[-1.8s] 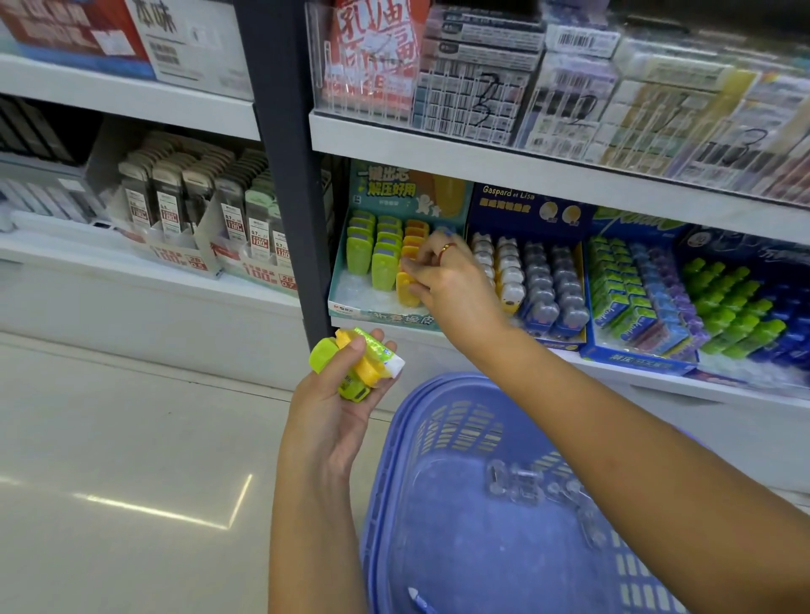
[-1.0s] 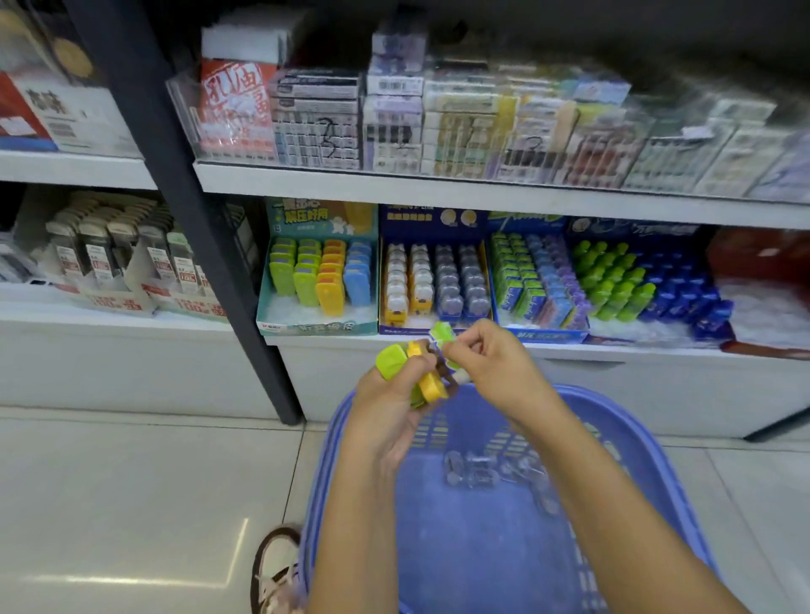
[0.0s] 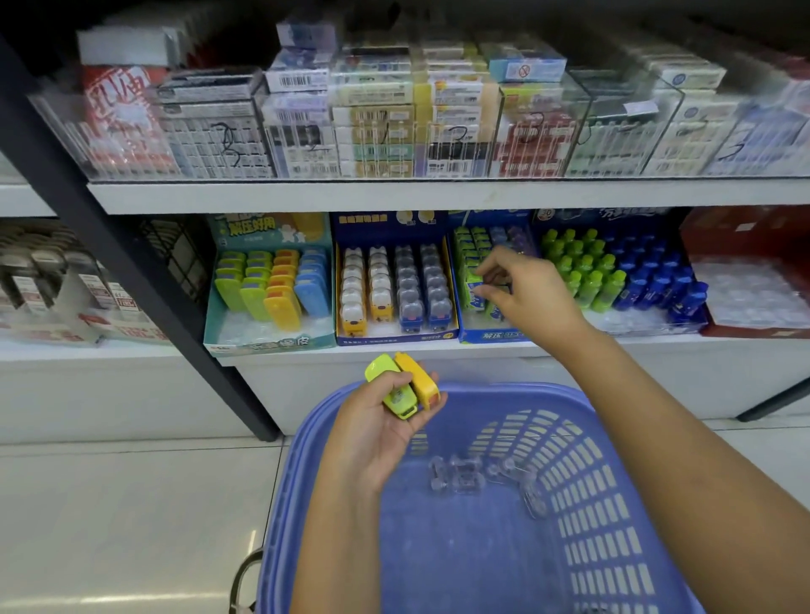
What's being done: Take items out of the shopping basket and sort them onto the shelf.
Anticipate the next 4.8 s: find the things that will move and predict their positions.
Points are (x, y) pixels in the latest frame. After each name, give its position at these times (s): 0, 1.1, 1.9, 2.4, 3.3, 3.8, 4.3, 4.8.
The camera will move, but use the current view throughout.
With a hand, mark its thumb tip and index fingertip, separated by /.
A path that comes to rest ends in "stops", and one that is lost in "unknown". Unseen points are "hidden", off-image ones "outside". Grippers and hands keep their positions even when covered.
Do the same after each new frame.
yellow cased eraser: (419, 380) (426, 391) (237, 385) (213, 387) (217, 379) (250, 361) (256, 332) (279, 311)
lime green cased eraser: (391, 386) (399, 389) (257, 278) (228, 300) stops
left hand: (413, 374)/(420, 362) (427, 406)/(430, 365) (246, 384)/(243, 360) (215, 388)/(215, 367) (218, 384)/(215, 360) (269, 363)/(235, 325) (231, 340)/(240, 316) (274, 362)/(270, 329)
right hand: (475, 287)/(478, 275) (410, 340)/(417, 325) (267, 281)/(261, 254) (233, 297)/(215, 286) (227, 295)/(222, 285) (249, 358)/(247, 353) (249, 353)/(247, 331) (267, 305)/(277, 281)

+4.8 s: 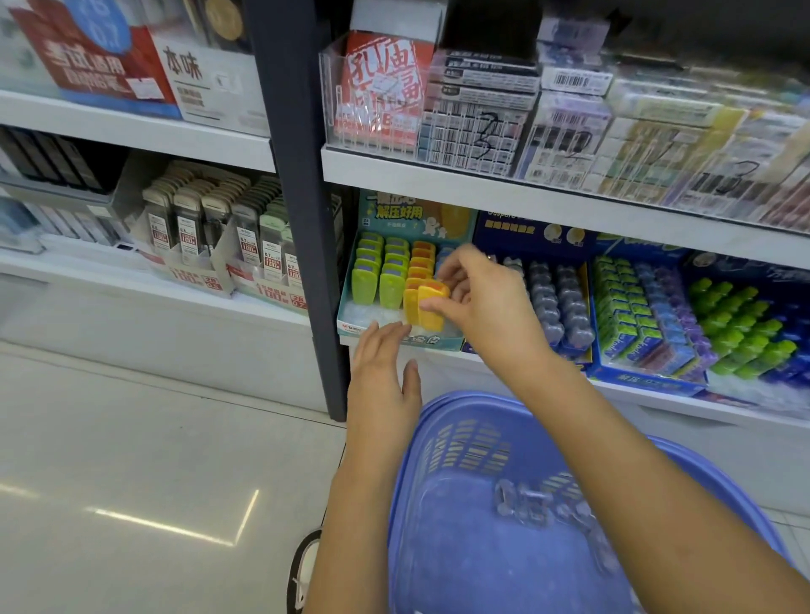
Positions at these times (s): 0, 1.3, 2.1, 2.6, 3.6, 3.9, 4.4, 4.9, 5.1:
yellow cased eraser: (432, 306) (412, 315) (395, 312) stops
green and blue Kada eraser: outside outside outside (458, 610) (582, 477) (695, 463) outside outside outside
clear plastic cased eraser: (586, 515) (586, 515) (586, 515) (598, 504) (629, 475) outside outside outside outside
clear plastic cased eraser: (564, 511) (564, 511) (564, 511) (564, 511) (581, 467) (693, 455) outside outside outside
left hand: (407, 355)/(407, 320) (399, 357)/(381, 311) outside outside/(447, 611) (586, 446)/(623, 468) (702, 423)/(742, 452) outside outside outside
right hand: (420, 298)/(437, 276) (415, 303)/(410, 296) (568, 576)/(561, 564) (593, 535)/(591, 498) (606, 495)/(610, 471) (763, 405)/(781, 439) outside outside outside

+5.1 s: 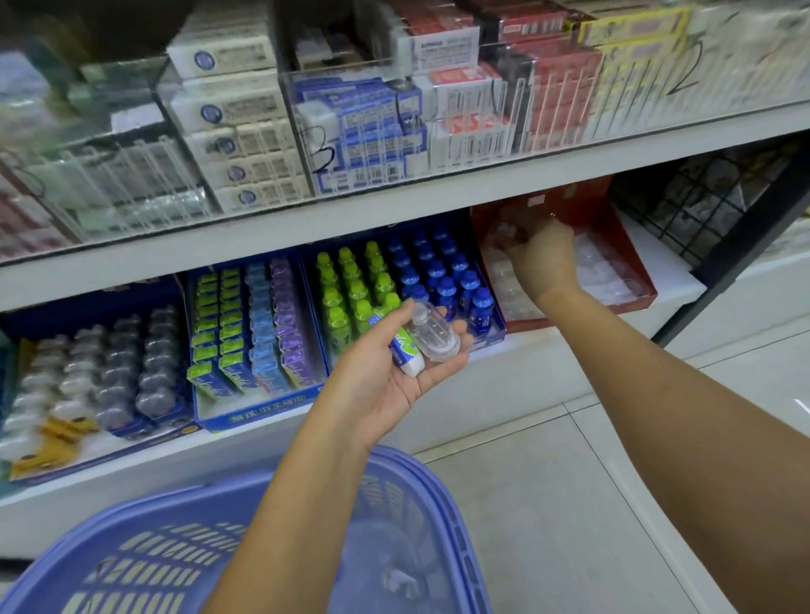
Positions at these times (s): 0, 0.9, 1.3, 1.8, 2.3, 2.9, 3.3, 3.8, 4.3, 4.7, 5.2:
green and blue Kada eraser: (399, 344) (403, 343) (459, 304) (421, 302) (429, 324) (241, 396) (216, 379) (234, 381) stops
clear plastic cased eraser: (433, 333) (435, 323) (487, 286) (534, 229) (525, 233) stops
clear plastic cased eraser: (389, 588) (389, 588) (389, 588) (389, 588) (389, 588) (389, 588) (389, 588) (389, 588) (389, 588) (373, 583) (354, 578)
clear plastic cased eraser: (300, 547) (300, 547) (300, 547) (300, 547) (300, 547) (300, 547) (300, 547) (300, 547) (300, 547) (300, 547) (299, 575)
clear plastic cased eraser: (402, 584) (402, 584) (402, 584) (402, 584) (402, 584) (402, 584) (402, 584) (402, 584) (402, 584) (402, 584) (286, 588)
left hand: (418, 302)/(450, 316) (428, 306)/(445, 309) (483, 297)/(488, 302) (442, 288)/(458, 303) (425, 301)/(463, 311) (271, 377)/(271, 352) (244, 457)/(228, 387) (238, 454)/(227, 383) (231, 548)/(238, 514) (322, 561)/(259, 546) (312, 584)/(295, 549)
right hand: (499, 241)/(496, 228) (461, 246)/(479, 260) (473, 270)/(489, 269) (536, 223)/(547, 215) (522, 229)/(534, 219) (261, 375)/(267, 364) (223, 369)/(219, 357) (234, 378)/(232, 363) (282, 547)/(295, 515) (386, 573)/(387, 540) (317, 565)/(305, 528)

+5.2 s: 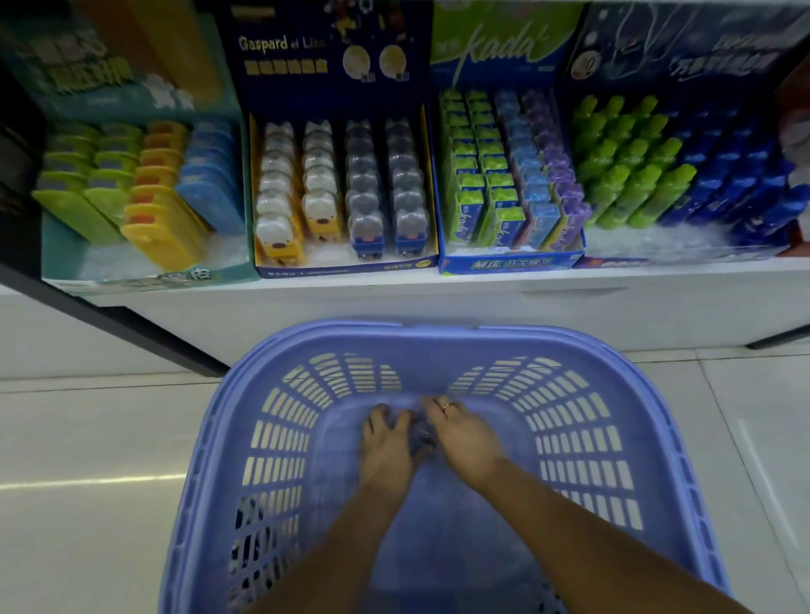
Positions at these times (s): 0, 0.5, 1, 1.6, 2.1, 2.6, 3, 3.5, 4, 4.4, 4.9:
clear plastic cased eraser: (482, 453) (457, 438) (534, 386) outside outside outside outside (804, 162) stops
clear plastic cased eraser: (434, 431) (432, 454) (504, 396) outside outside outside outside outside outside hidden hidden
clear plastic cased eraser: hidden hidden (462, 380) (785, 253) outside outside outside outside outside outside outside
clear plastic cased eraser: (421, 437) (446, 431) (491, 420) (795, 309) outside outside outside outside outside outside outside
left hand: (430, 440)/(412, 408) (421, 449)/(418, 441) (472, 356)/(499, 350) (730, 210)/(778, 217) (809, 168)/outside outside outside outside outside outside outside
right hand: (437, 426)/(424, 393) (470, 428)/(471, 417) (486, 392)/(502, 385) outside outside (800, 166)/(806, 138) outside outside outside outside outside

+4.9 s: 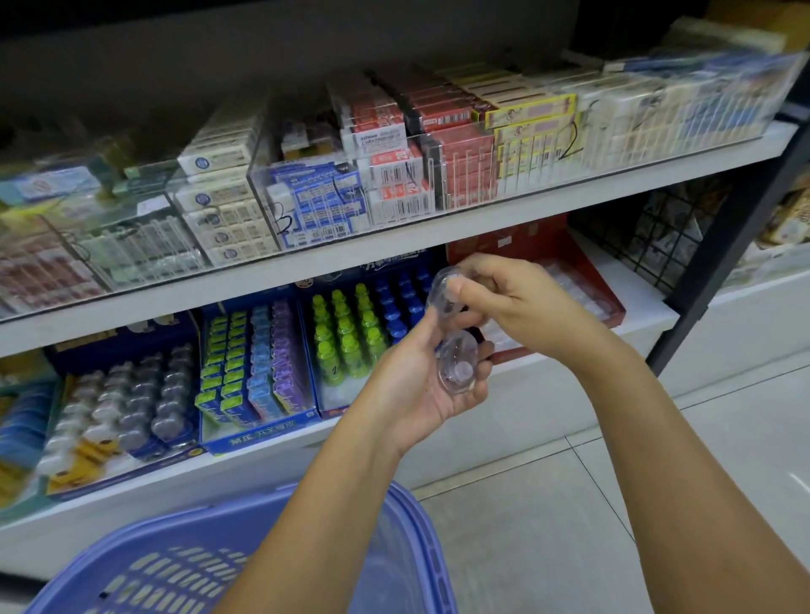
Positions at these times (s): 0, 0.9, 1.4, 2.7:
clear plastic cased eraser: (447, 292) (495, 308) hidden (494, 309)
clear plastic cased eraser: (457, 361) (459, 346) (468, 329) (532, 292)
left hand: (441, 300)/(485, 319) (461, 335)/(476, 338) (466, 302)/(456, 348) (521, 393)/(520, 330)
right hand: (445, 278)/(441, 289) (488, 306)/(486, 291) (453, 340)/(430, 315) (521, 293)/(539, 295)

